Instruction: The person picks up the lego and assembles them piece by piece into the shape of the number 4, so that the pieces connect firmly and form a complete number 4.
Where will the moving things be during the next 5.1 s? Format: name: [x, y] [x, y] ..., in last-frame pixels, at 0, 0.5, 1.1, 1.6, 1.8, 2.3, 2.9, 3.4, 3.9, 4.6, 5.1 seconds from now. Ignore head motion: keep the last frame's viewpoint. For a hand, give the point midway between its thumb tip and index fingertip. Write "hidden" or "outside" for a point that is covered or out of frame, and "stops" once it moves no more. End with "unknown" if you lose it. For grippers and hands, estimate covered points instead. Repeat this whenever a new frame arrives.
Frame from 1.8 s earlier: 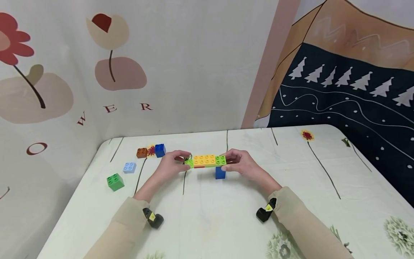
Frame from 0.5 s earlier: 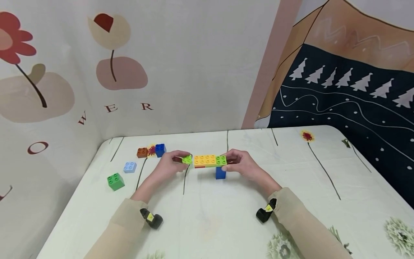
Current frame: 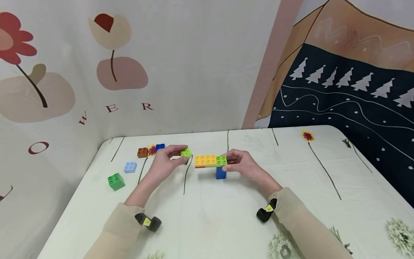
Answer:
lime green lego piece: [186, 153] [204, 151] [219, 156] [222, 158] stops
left hand: [181, 153] [198, 152] [214, 157] [216, 160] [216, 160] [216, 160] [217, 161] [209, 160] [192, 162] [178, 165] [160, 156]

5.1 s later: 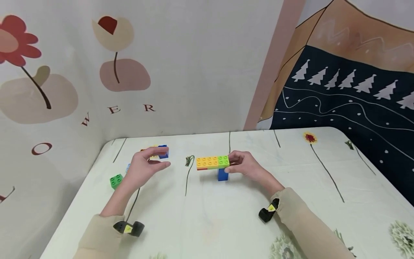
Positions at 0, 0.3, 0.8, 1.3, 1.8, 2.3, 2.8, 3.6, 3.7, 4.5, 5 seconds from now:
dark blue lego brick: [164, 151] [164, 151] [164, 151] [163, 152] [164, 151] [167, 154] [174, 154] [194, 148] [196, 148] [215, 151] [223, 154]
left hand: [162, 157] [157, 150] [153, 147] [154, 148] [157, 149] [159, 152] [167, 151] [187, 145] [190, 145] [209, 149] [216, 151]

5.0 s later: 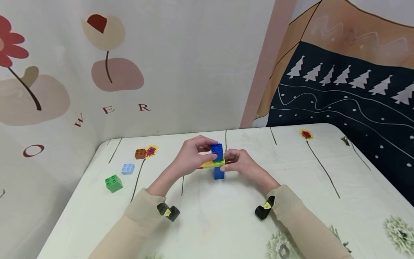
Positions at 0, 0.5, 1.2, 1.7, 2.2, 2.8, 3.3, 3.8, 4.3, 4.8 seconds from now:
left hand: [212, 150] [213, 153] [213, 154] [214, 154] [210, 151] [174, 151] [138, 159] [112, 171] [108, 175] [104, 178]

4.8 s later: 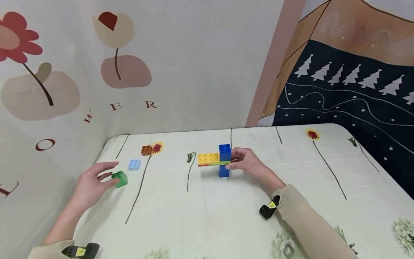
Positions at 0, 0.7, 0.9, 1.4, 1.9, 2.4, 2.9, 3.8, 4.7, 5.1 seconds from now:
green lego brick: [120, 179] [121, 178] [125, 177] [136, 175] [159, 169] [183, 156] [196, 152] [202, 153] stops
left hand: [111, 173] [117, 178] [120, 177] [132, 173] [157, 168] [178, 155] [192, 152] [198, 153] stops

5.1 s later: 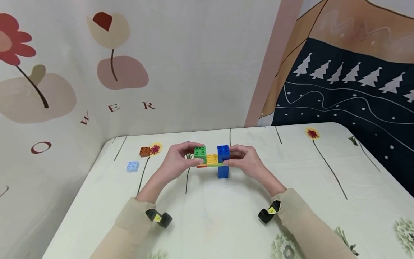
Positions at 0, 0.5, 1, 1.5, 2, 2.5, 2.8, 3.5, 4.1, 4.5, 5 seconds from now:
light blue lego brick: [133, 166] [133, 166] [133, 166] [133, 166] [133, 166] [134, 166] [133, 167] [137, 169] [147, 159] [159, 159] [175, 150]
left hand: [198, 153] [198, 154] [187, 150] [150, 150] [125, 156] [128, 163] [129, 165] [130, 169] [140, 159] [152, 158] [168, 150]

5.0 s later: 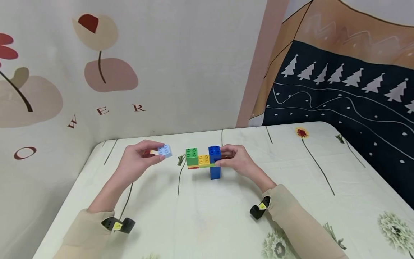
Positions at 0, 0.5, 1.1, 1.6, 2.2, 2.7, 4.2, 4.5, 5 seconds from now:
light blue lego brick: [165, 151] [187, 144] [209, 145] [215, 147] stops
left hand: [158, 151] [181, 144] [203, 145] [208, 148] [209, 150] [209, 150] [132, 150] [132, 150] [135, 155]

